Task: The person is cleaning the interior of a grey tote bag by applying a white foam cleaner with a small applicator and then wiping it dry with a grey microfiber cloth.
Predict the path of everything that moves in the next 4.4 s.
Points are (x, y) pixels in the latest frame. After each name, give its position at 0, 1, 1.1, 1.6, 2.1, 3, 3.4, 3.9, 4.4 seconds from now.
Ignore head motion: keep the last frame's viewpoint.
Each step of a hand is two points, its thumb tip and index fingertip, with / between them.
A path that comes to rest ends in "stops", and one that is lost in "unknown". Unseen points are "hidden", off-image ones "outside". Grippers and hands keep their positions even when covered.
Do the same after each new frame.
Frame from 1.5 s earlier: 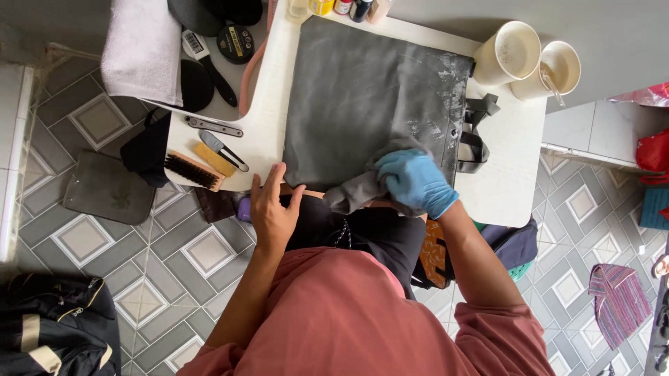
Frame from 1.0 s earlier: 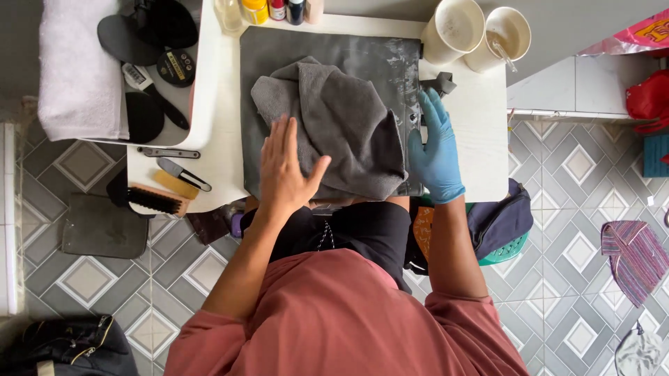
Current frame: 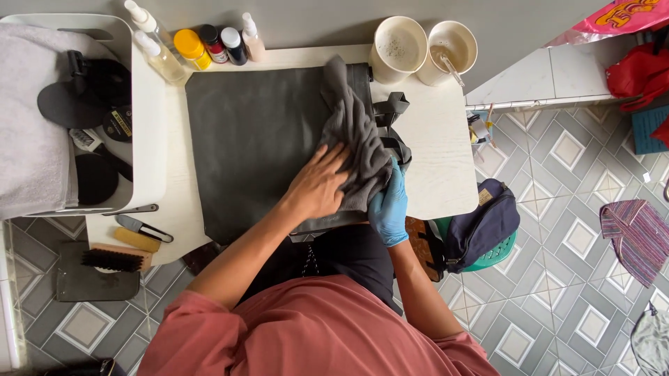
grey microfiber cloth: (353, 141) (354, 141) (352, 167) (321, 188) (262, 190) (307, 131) (334, 159) (256, 186) (335, 170)
left hand: (340, 193)/(351, 173) (343, 177)/(368, 144) (348, 208)/(370, 177) (295, 218)/(300, 187) (292, 219)/(256, 185) (342, 131)/(335, 95) (362, 212)/(371, 174) (259, 216)/(237, 185) (377, 211)/(379, 178)
right hand: (381, 189)/(389, 159) (385, 185)/(414, 154) (388, 184)/(416, 153) (379, 190)/(382, 155) (370, 188)/(377, 158) (367, 190)/(381, 159) (386, 195)/(411, 155) (391, 193)/(401, 157) (393, 190)/(401, 155)

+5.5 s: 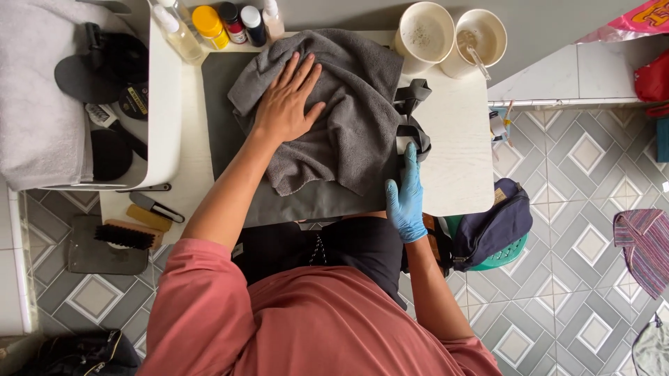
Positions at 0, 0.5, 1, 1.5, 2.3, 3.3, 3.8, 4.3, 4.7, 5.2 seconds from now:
grey tote bag: (303, 136) (301, 141) (296, 141) (295, 143) (295, 143) (292, 144) (302, 144) (297, 139) (293, 140) (297, 144)
grey microfiber cloth: (319, 107) (273, 119) (303, 171) (353, 150) (272, 147) (341, 127) (263, 128) (273, 174) (357, 162) (327, 107)
left hand: (324, 104)/(320, 64) (267, 126)/(251, 88) (342, 226)/(344, 186) (372, 183)/(379, 148) (272, 188)/(251, 151) (360, 118)/(365, 84) (256, 143)/(253, 107) (318, 219)/(308, 181) (381, 188)/(390, 161) (344, 107)/(339, 68)

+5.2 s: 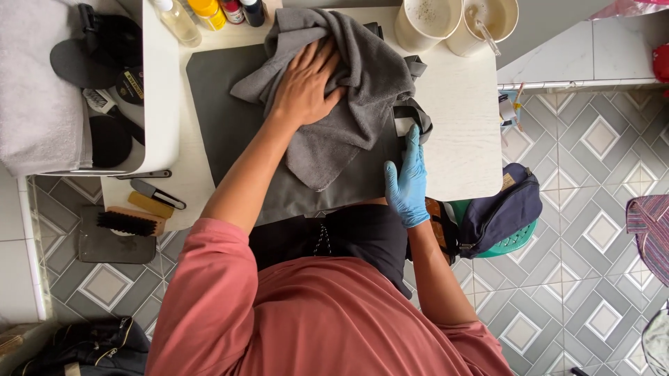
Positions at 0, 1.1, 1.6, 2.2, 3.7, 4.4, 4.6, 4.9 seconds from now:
grey tote bag: (298, 127) (297, 123) (297, 126) (299, 133) (307, 152) (441, 218) (415, 202) (328, 158)
grey microfiber cloth: (329, 89) (330, 157) (351, 106) (309, 105) (292, 156) (432, 147) (394, 147) (292, 116)
left hand: (347, 89)/(341, 48) (366, 212)/(369, 170) (370, 122)/(373, 88) (315, 141)/(297, 99) (286, 162)/(258, 126) (447, 168)/(452, 122) (400, 162)/(399, 115) (299, 123)/(281, 77)
right hand: (388, 160)/(415, 129) (387, 162)/(411, 129) (387, 160)/(417, 127) (385, 147)/(396, 131) (387, 160)/(400, 149) (508, 250)/(520, 240) (487, 229)/(501, 214) (403, 158)/(413, 142)

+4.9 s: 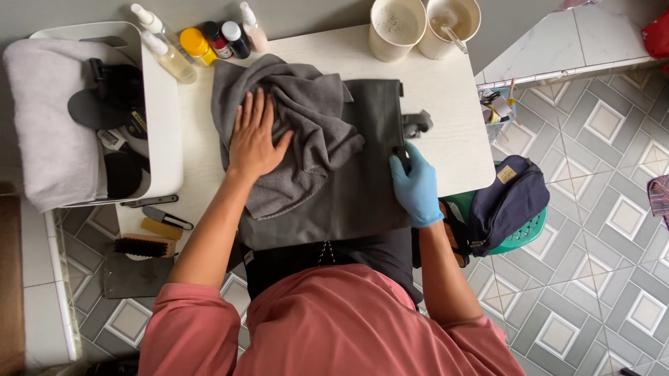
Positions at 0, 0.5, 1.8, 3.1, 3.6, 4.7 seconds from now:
grey tote bag: (322, 165) (304, 140) (304, 145) (301, 137) (299, 137) (305, 138)
grey microfiber cloth: (284, 131) (263, 122) (306, 99) (296, 104) (343, 162) (342, 111)
left hand: (291, 136)/(270, 96) (269, 134)/(243, 101) (329, 112)/(319, 70) (317, 93)/(317, 64) (370, 204)/(372, 185) (374, 125)/(380, 96)
right hand: (391, 156)/(400, 141) (345, 146)/(354, 116) (412, 122)/(415, 101) (401, 122)/(407, 99) (408, 117)/(411, 93) (402, 118)/(411, 91)

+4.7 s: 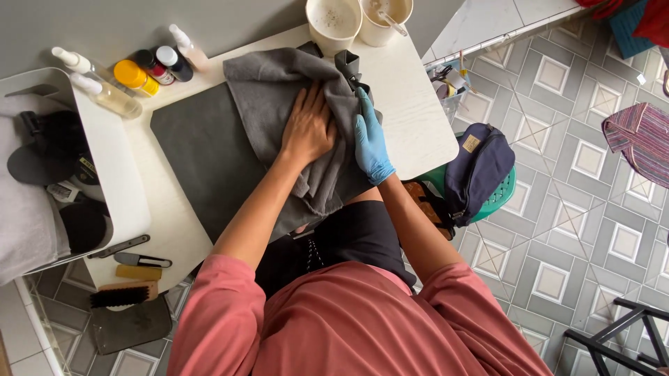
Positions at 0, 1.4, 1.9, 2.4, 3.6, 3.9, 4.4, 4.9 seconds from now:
grey microfiber cloth: (298, 117) (300, 126) (288, 180) (254, 145) (235, 148) (285, 126) (293, 196) (222, 158)
left hand: (333, 124)/(332, 94) (327, 135)/(323, 97) (297, 199)/(286, 169) (254, 132)/(232, 98) (235, 123)/(207, 91) (303, 107)/(296, 73) (308, 204)/(303, 167) (224, 133)/(185, 110)
right hand: (357, 112)/(360, 84) (358, 113)/(358, 87) (351, 111)/(355, 88) (352, 112)/(354, 89) (345, 117)/(352, 91) (344, 117)/(351, 89) (348, 113)/(353, 87) (350, 116)/(354, 91)

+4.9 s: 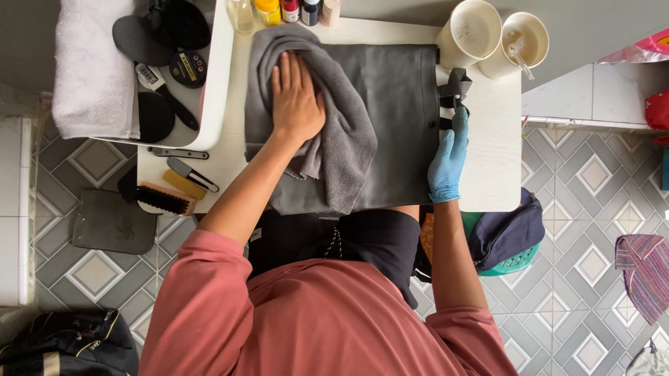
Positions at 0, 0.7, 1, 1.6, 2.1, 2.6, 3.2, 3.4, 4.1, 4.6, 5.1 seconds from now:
grey microfiber cloth: (308, 115) (369, 166) (307, 146) (386, 128) (334, 161) (294, 119) (351, 154) (381, 156) (322, 125) (383, 91) (387, 91)
left hand: (322, 94)/(300, 56) (382, 204)/(389, 165) (316, 144)/(295, 104) (423, 145)/(430, 103) (344, 175)/(333, 134) (301, 96)/(271, 64) (386, 205)/(386, 184) (414, 209)/(416, 179) (324, 109)/(301, 72) (405, 86)/(407, 41) (400, 109)/(408, 65)

